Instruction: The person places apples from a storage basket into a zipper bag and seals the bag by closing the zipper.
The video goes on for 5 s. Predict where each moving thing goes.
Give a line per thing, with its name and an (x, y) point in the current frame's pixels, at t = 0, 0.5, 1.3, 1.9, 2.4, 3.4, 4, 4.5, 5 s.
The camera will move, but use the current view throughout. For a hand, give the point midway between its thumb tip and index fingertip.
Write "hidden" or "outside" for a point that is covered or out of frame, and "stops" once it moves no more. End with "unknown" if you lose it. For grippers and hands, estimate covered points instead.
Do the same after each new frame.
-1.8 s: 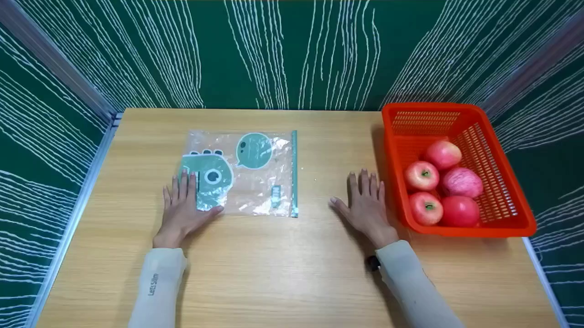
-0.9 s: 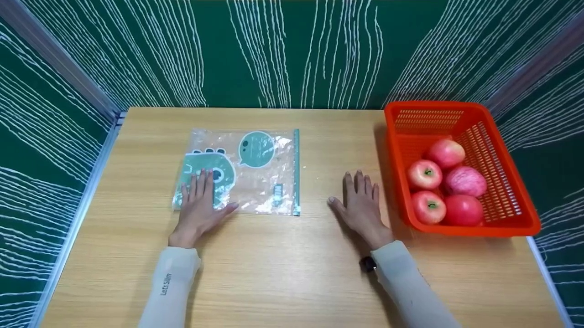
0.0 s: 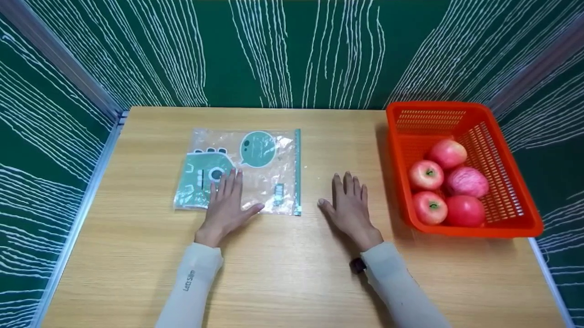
left hand: (263, 185) (275, 187) (297, 188) (310, 188) (310, 187) (305, 185) (303, 187) (305, 191) (301, 187)

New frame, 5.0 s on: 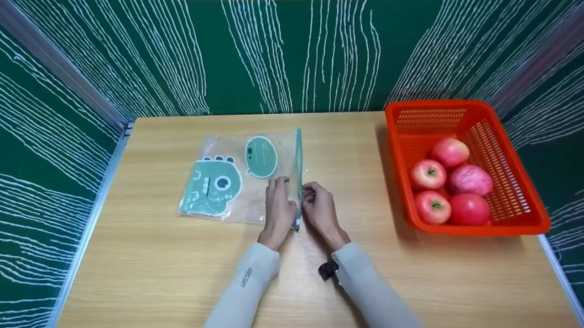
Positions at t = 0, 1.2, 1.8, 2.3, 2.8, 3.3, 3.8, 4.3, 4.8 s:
left hand: (302, 191) (299, 188) (297, 184) (296, 182) (301, 182) (301, 181) stops
right hand: (315, 192) (319, 193) (323, 192) (325, 191) (326, 183) (336, 181) (348, 182) (371, 178) (395, 178)

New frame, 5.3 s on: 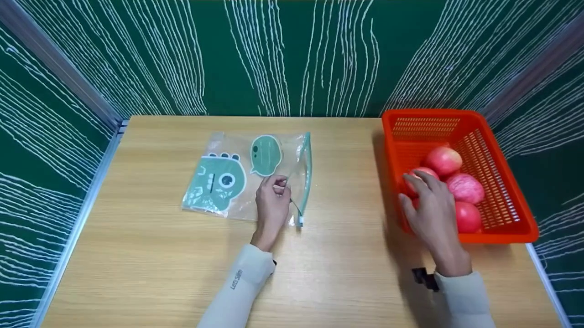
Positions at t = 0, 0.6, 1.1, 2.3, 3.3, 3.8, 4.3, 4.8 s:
red-yellow apple with stem: (427, 214) (427, 214) (427, 214) (424, 212) (425, 211) (428, 207) (430, 201) (428, 194)
right hand: (414, 185) (435, 197) (435, 206) (432, 210) (434, 210) (439, 207) (442, 201) (439, 194)

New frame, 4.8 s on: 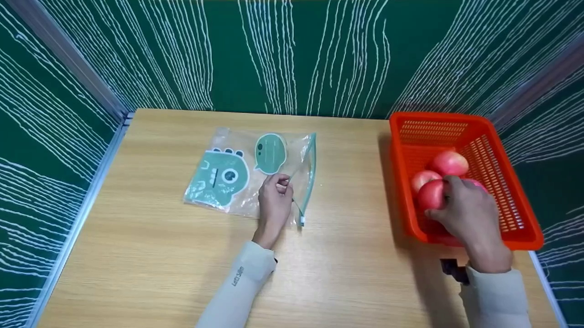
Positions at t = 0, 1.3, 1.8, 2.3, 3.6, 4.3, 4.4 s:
red-yellow apple with stem: (435, 197) (395, 183) (374, 186) (352, 188) (311, 186) (305, 182) (305, 181)
right hand: (445, 197) (402, 182) (382, 186) (362, 187) (321, 184) (315, 179) (314, 178)

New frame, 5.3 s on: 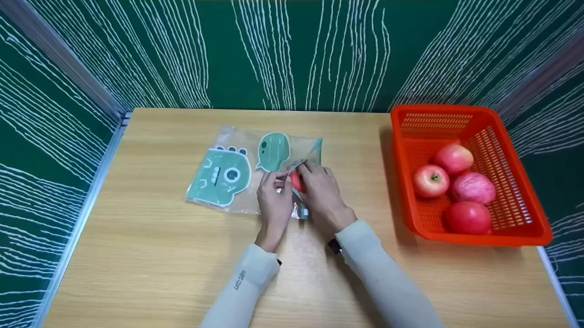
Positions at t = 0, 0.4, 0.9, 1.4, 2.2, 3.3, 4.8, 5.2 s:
right hand: (308, 176) (307, 176) (325, 177) (350, 179) (395, 173) (440, 174) (444, 179) (440, 183)

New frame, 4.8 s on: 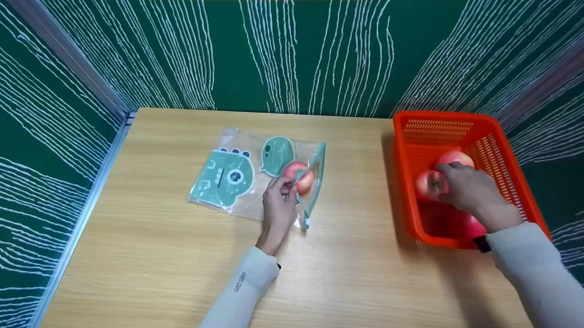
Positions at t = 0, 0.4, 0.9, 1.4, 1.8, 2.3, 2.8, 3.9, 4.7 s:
red-yellow apple with stem: (432, 186) (431, 186) (430, 187) (431, 186) (431, 187) (442, 179) (443, 174) (394, 171) (358, 182)
right hand: (445, 185) (442, 189) (438, 189) (438, 187) (440, 185) (450, 178) (452, 174) (407, 173) (369, 183)

